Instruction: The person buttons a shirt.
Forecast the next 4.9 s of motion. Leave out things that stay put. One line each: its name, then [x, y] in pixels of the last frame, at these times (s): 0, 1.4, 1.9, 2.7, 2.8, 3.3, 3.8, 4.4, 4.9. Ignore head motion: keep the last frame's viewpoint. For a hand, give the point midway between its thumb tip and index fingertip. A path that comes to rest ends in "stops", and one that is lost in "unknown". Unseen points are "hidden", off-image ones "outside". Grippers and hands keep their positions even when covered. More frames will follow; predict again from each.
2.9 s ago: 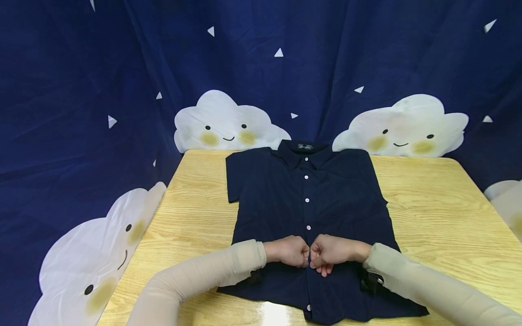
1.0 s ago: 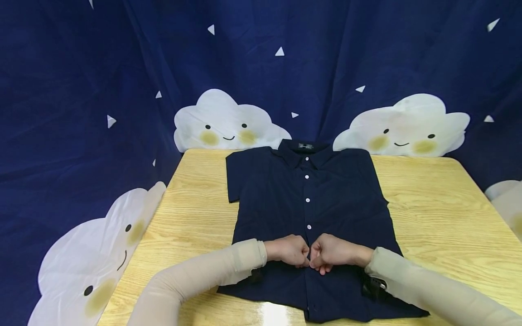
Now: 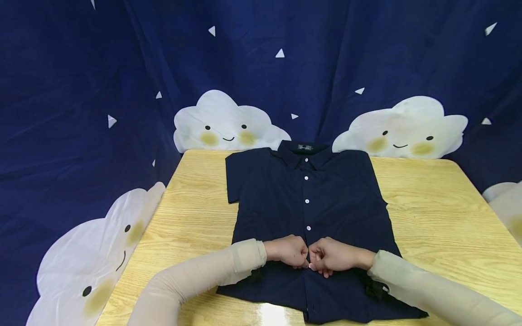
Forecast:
left hand: [305, 266] [304, 275] [302, 287] [308, 301] [310, 305] [311, 314] stops
right hand: [315, 268] [322, 284] [323, 304] [324, 314] [324, 316] [322, 315] [323, 310] [318, 312] [316, 310]

